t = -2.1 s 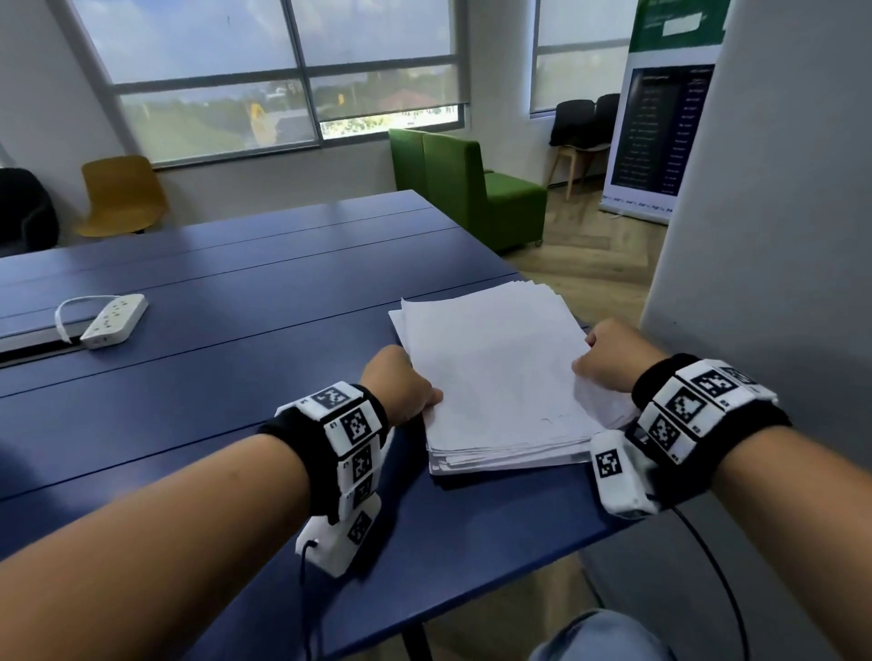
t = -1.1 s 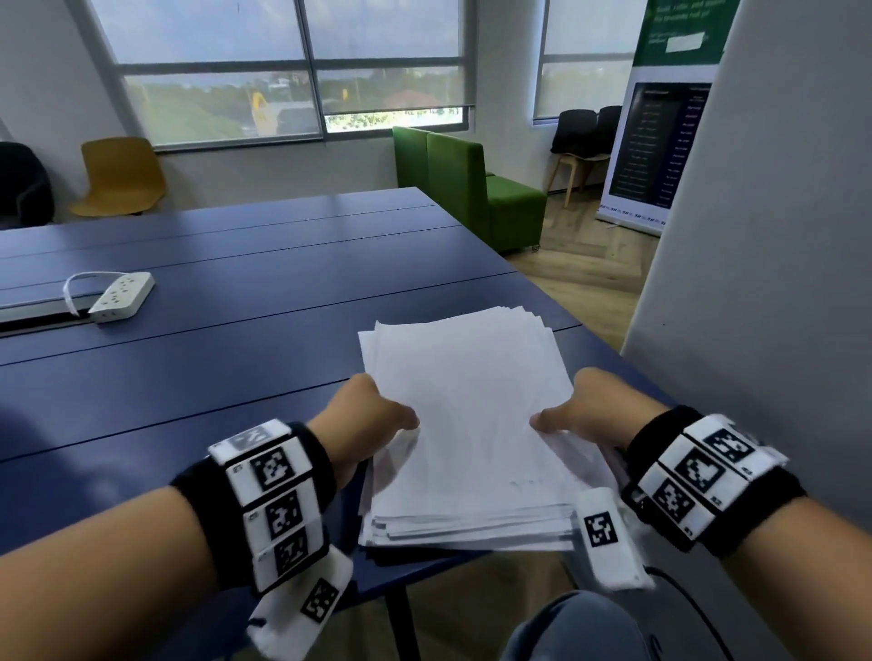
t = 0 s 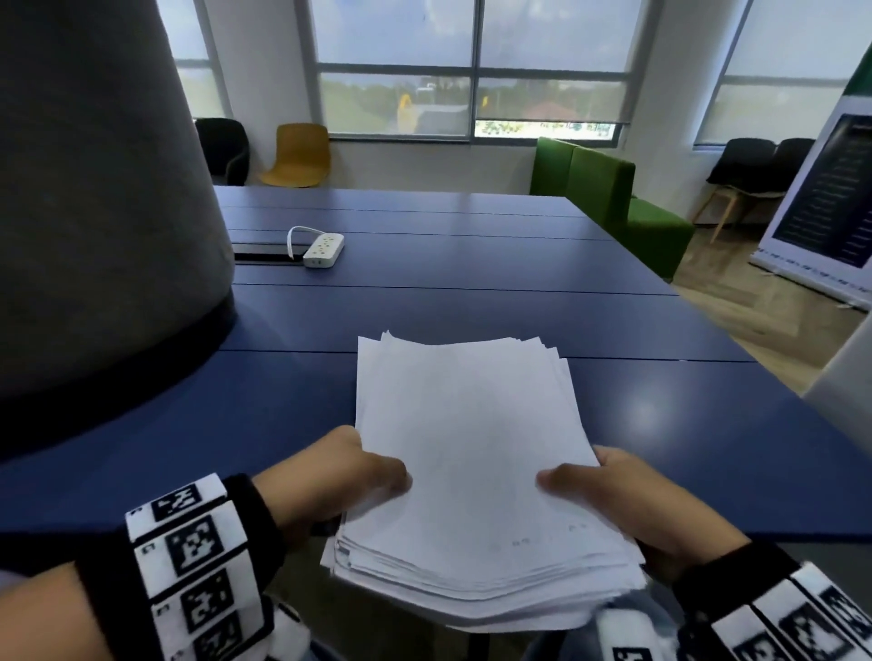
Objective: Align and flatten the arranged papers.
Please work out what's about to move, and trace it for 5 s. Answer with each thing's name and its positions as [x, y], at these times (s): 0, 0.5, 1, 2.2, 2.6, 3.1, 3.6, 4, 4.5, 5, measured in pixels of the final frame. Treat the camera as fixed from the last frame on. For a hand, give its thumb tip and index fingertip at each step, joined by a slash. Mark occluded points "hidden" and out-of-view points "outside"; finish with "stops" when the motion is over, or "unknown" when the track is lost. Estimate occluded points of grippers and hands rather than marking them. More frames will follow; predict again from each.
stack of white papers: [471, 463] [463, 372] [460, 326] [459, 289] [462, 291] [464, 290] [462, 296] [462, 277] [460, 300] [460, 297]
left hand: [406, 484]/[415, 486] [394, 409]/[384, 360] [392, 328]/[360, 275] [379, 212]/[351, 96] [389, 194]/[358, 113] [405, 194]/[367, 54] [378, 233]/[294, 125] [360, 233]/[335, 186] [370, 211]/[301, 52] [405, 208]/[390, 85]
right hand: [546, 485]/[533, 486] [530, 412]/[529, 370] [538, 319]/[542, 286] [554, 196]/[571, 96] [559, 179]/[582, 113] [539, 191]/[584, 85] [554, 197]/[626, 103] [560, 226]/[575, 203] [564, 199]/[616, 63] [537, 192]/[538, 106]

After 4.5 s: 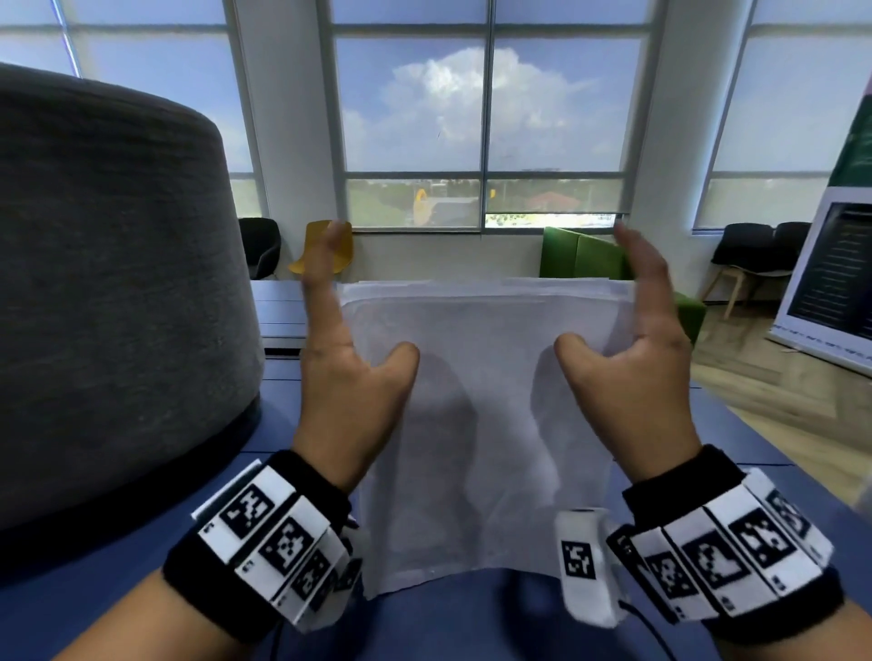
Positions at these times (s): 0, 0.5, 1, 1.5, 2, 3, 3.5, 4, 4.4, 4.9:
stack of white papers: [486, 429] [487, 427] [486, 437] [485, 429] [481, 429] [477, 424] [461, 406] [480, 476] [473, 478] [474, 489]
left hand: [402, 344]/[350, 227] [434, 346]/[423, 250] [381, 349]/[387, 277] [397, 346]/[390, 272] [401, 421]/[386, 391] [398, 485]/[388, 449] [407, 441]/[342, 407] [396, 441]/[377, 401] [383, 445]/[368, 410] [376, 466]/[337, 412]
right hand: [579, 333]/[615, 227] [554, 327]/[550, 257] [595, 332]/[577, 263] [573, 325]/[563, 256] [564, 401]/[566, 376] [555, 442]/[556, 416] [553, 393]/[546, 371] [528, 394]/[513, 371] [547, 439]/[637, 349] [571, 434]/[587, 408]

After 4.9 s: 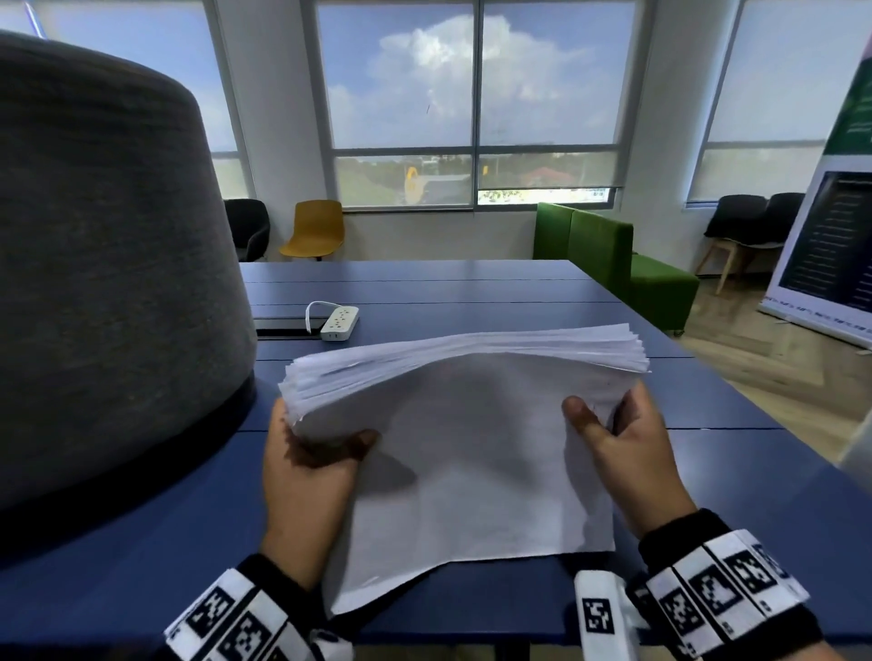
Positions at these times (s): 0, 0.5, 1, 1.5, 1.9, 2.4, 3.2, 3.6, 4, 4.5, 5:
stack of white papers: [470, 457] [470, 419] [471, 422] [452, 434] [471, 439] [463, 408] [474, 428] [473, 432] [469, 433] [467, 426] [467, 434]
left hand: [372, 437]/[331, 386] [366, 381]/[333, 356] [361, 401]/[330, 375] [339, 417]/[307, 386] [340, 393]/[319, 351] [338, 380]/[309, 344] [348, 419]/[340, 313] [352, 402]/[332, 302] [352, 400]/[348, 306] [343, 397]/[348, 315] [338, 406]/[328, 315]
right hand: [565, 401]/[581, 374] [563, 343]/[578, 315] [551, 452]/[586, 397] [539, 458]/[565, 399] [566, 516]/[549, 445] [537, 462]/[539, 440] [575, 410]/[604, 299] [581, 381]/[622, 263] [574, 383]/[575, 295] [589, 367]/[570, 310] [576, 368]/[601, 297]

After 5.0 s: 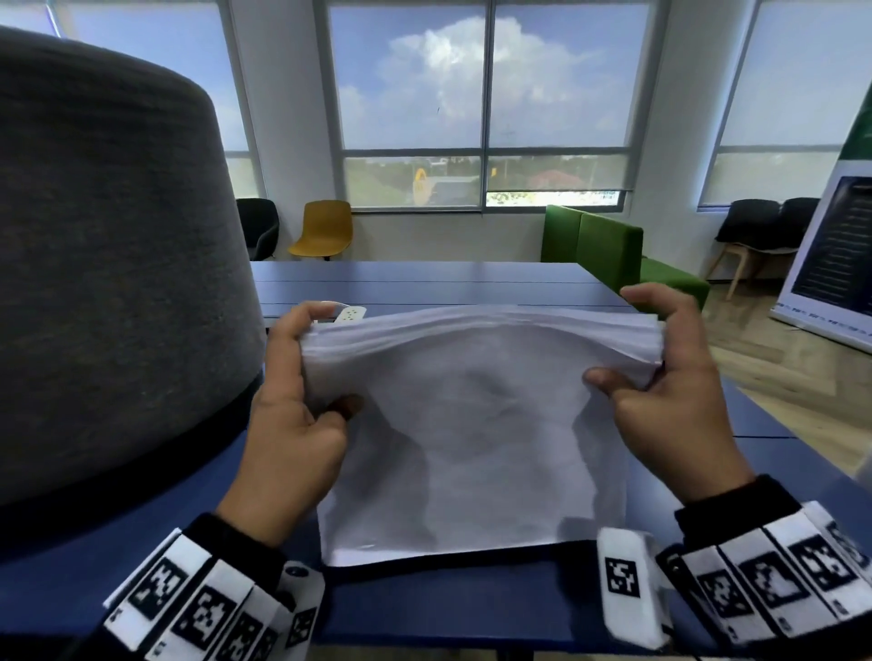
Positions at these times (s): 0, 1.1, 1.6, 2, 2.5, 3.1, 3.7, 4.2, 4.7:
stack of white papers: [477, 436] [493, 403] [477, 399] [477, 398] [486, 399] [488, 403] [486, 398] [485, 404] [489, 406]
left hand: [348, 406]/[341, 315] [434, 350]/[420, 329] [402, 359]/[383, 330] [399, 391]/[384, 351] [407, 350]/[373, 296] [398, 315]/[401, 215] [400, 324]/[401, 237] [411, 354]/[391, 244] [398, 332]/[406, 242]
right hand: [587, 372]/[615, 301] [442, 292]/[434, 210] [543, 328]/[565, 297] [540, 353]/[561, 334] [578, 295]/[606, 262] [578, 297]/[588, 215] [571, 303]/[576, 229] [563, 315]/[580, 241] [572, 301]/[568, 244]

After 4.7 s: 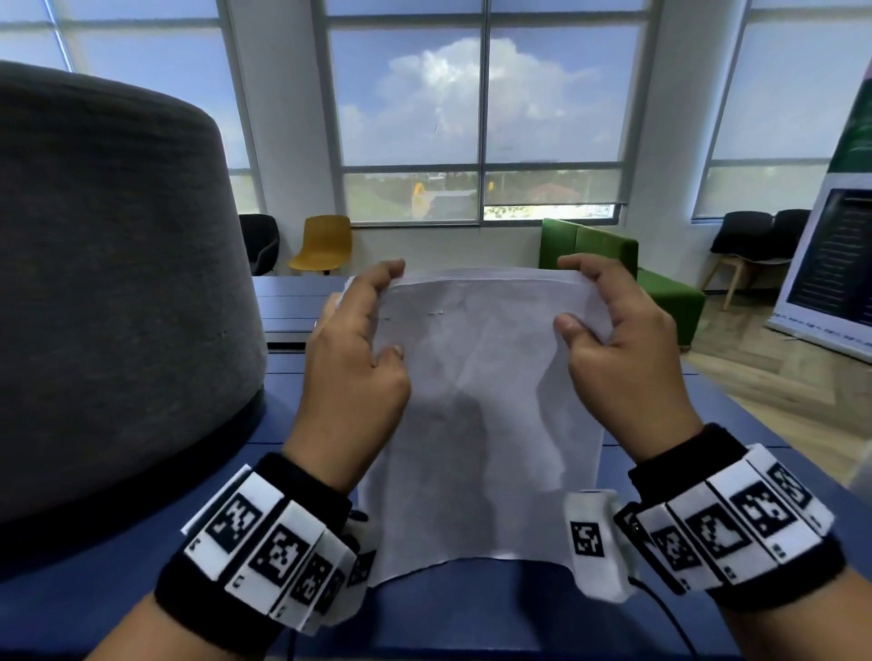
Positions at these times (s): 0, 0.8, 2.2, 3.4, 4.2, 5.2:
stack of white papers: [484, 418] [484, 412] [487, 438] [462, 421] [460, 415] [481, 445]
left hand: [395, 348]/[403, 262] [416, 338]/[407, 265] [403, 377]/[393, 345] [339, 365]/[331, 337] [335, 370]/[328, 350] [374, 398]/[304, 335]
right hand: [562, 317]/[557, 262] [550, 311]/[546, 265] [476, 373]/[505, 323] [571, 430]/[562, 390] [573, 489]/[554, 464] [569, 380]/[641, 297]

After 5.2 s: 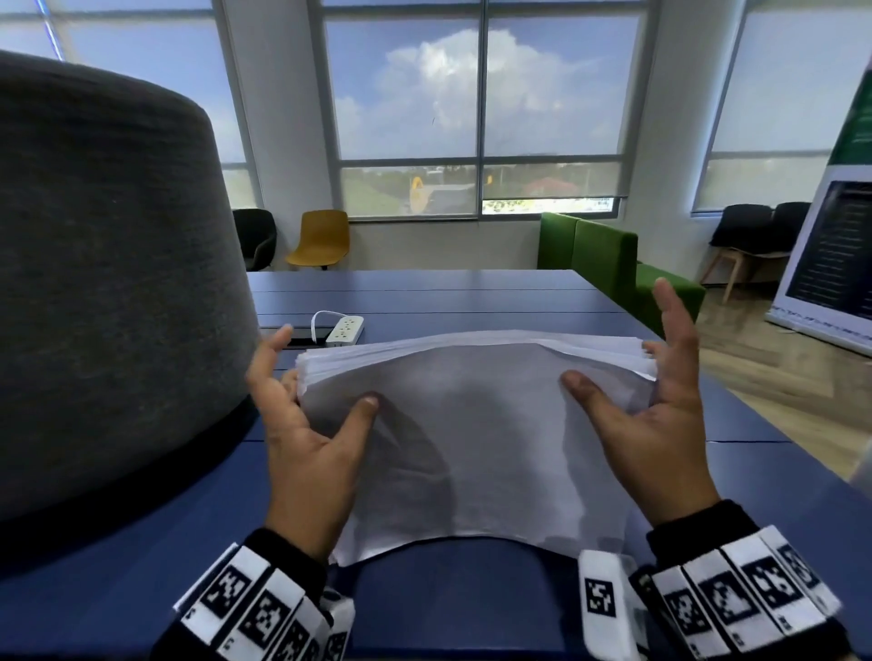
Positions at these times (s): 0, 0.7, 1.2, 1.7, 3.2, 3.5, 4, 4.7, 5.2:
stack of white papers: [480, 443] [476, 447] [468, 454] [473, 459] [495, 455] [493, 467] [493, 469] [486, 463] [484, 459]
left hand: [370, 396]/[297, 332] [359, 398]/[368, 347] [356, 413]/[359, 355] [355, 412]/[366, 352] [434, 520]/[418, 496] [437, 510]/[418, 499] [444, 479]/[414, 485] [494, 516]/[434, 420] [465, 581]/[424, 502]
right hand: [570, 377]/[644, 291] [582, 388]/[575, 340] [567, 401]/[569, 347] [564, 398]/[576, 343] [432, 356]/[406, 355] [435, 392]/[414, 378] [480, 391]/[494, 380] [513, 464]/[547, 418] [566, 572]/[546, 446]

